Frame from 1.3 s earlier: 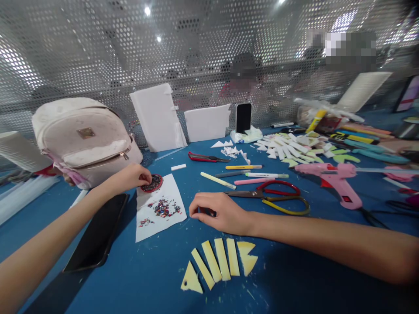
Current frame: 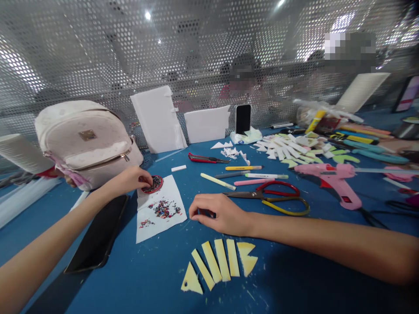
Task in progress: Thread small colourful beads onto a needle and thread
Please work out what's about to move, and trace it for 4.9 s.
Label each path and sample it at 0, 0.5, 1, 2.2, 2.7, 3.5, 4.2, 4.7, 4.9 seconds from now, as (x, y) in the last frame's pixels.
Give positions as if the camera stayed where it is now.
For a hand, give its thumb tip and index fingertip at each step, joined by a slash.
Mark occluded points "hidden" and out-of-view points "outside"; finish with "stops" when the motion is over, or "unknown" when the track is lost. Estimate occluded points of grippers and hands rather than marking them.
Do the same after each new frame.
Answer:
left hand: (154, 184)/(151, 184) (155, 187)/(151, 187) (157, 188)/(157, 191) (170, 206)/(169, 209) (170, 206)/(170, 211) (179, 222)/(181, 222) (177, 220)/(176, 213) stops
right hand: (194, 217)/(193, 221) (193, 218)/(193, 222) (193, 217)/(193, 221) (193, 217)/(193, 221) (193, 217)/(193, 221) (196, 211)/(196, 214) stops

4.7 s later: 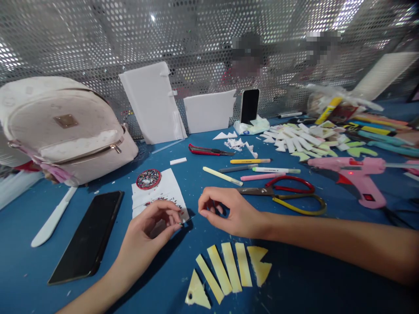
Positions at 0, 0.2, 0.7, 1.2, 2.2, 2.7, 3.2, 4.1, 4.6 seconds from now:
left hand: (178, 222)/(177, 214) (179, 223)/(178, 213) (179, 222)/(179, 214) (178, 220)/(178, 213) (177, 223)/(180, 226) (177, 221)/(178, 223) (174, 220)/(176, 222) (176, 220)/(176, 219) (179, 224)/(181, 225)

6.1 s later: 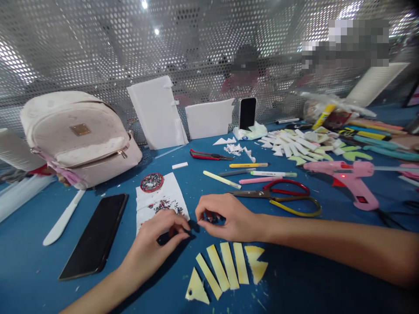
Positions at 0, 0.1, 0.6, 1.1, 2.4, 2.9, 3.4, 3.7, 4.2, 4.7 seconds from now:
left hand: (186, 232)/(187, 233) (185, 231)/(189, 238) (147, 182)/(149, 182) (157, 181)/(160, 181) (153, 178)/(156, 181) (152, 179)/(155, 182) (152, 180)/(154, 183) (152, 179)/(154, 183) (151, 179)/(150, 182) (159, 198)/(158, 204)

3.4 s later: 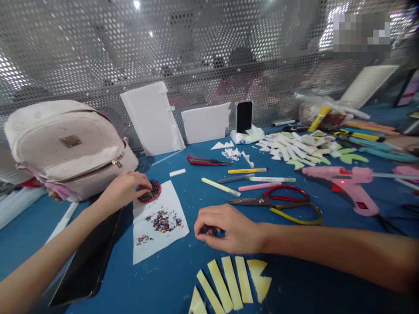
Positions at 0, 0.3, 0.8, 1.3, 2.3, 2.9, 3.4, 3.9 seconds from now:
left hand: (148, 189)/(151, 192) (149, 188)/(150, 192) (147, 189)/(147, 191) (156, 210)/(155, 216) (155, 233)/(151, 238) (137, 193)/(139, 194) (139, 191)/(147, 193) (145, 190)/(148, 192)

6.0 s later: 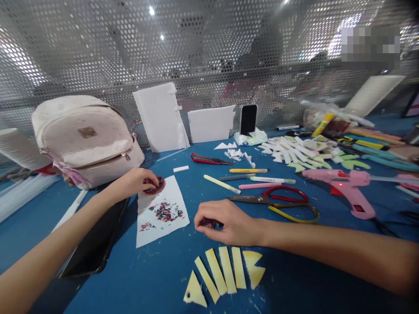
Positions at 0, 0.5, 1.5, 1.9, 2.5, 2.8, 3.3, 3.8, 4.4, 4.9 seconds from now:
small bead: hidden hidden hidden hidden hidden hidden hidden (181, 234) (187, 240) (189, 239)
left hand: (156, 186)/(158, 188) (164, 186)/(156, 188) (161, 222)/(161, 228) (158, 221)/(159, 226) (158, 223)/(161, 230) (160, 225)/(162, 230) (161, 224)/(159, 230) (177, 231)/(178, 232) (181, 235)/(183, 235) (182, 237)/(190, 243)
right hand: (201, 228)/(201, 233) (200, 228)/(200, 232) (200, 228)/(200, 232) (199, 227)/(199, 232) (199, 227)/(199, 232) (201, 228)/(199, 233) (200, 228)/(200, 233) (200, 220)/(200, 223) (205, 222)/(204, 226) (205, 222)/(206, 227)

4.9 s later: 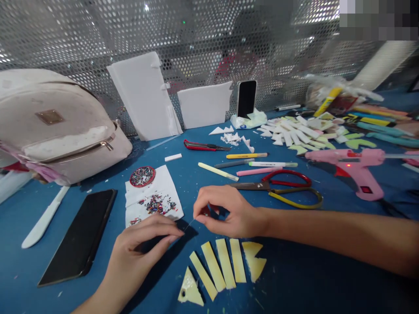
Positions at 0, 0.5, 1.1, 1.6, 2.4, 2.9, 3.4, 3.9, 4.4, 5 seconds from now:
thin needle with thread: (190, 223) (189, 224) (189, 223) (190, 223) (188, 225) (188, 229) (188, 233) (187, 238) stops
small bead: (181, 235) (179, 235) (179, 233) (180, 235) (181, 239) (181, 240) (181, 242) (179, 246) (179, 248) (177, 245)
left hand: (174, 233)/(183, 239) (173, 232)/(182, 235) (173, 232)/(181, 234) (176, 237)/(182, 239) (179, 237)/(177, 241) (177, 238)/(177, 242) (176, 238)/(177, 244) (175, 241)/(180, 248) (177, 242)/(179, 250) (175, 240)/(177, 247)
right hand: (198, 217)/(200, 222) (199, 217)/(198, 222) (199, 215)/(199, 220) (199, 216)/(198, 222) (197, 218)/(197, 223) (197, 223)/(197, 228) (199, 226)/(199, 230) (197, 231)/(199, 235) (197, 232)/(197, 236) (195, 230)/(196, 233)

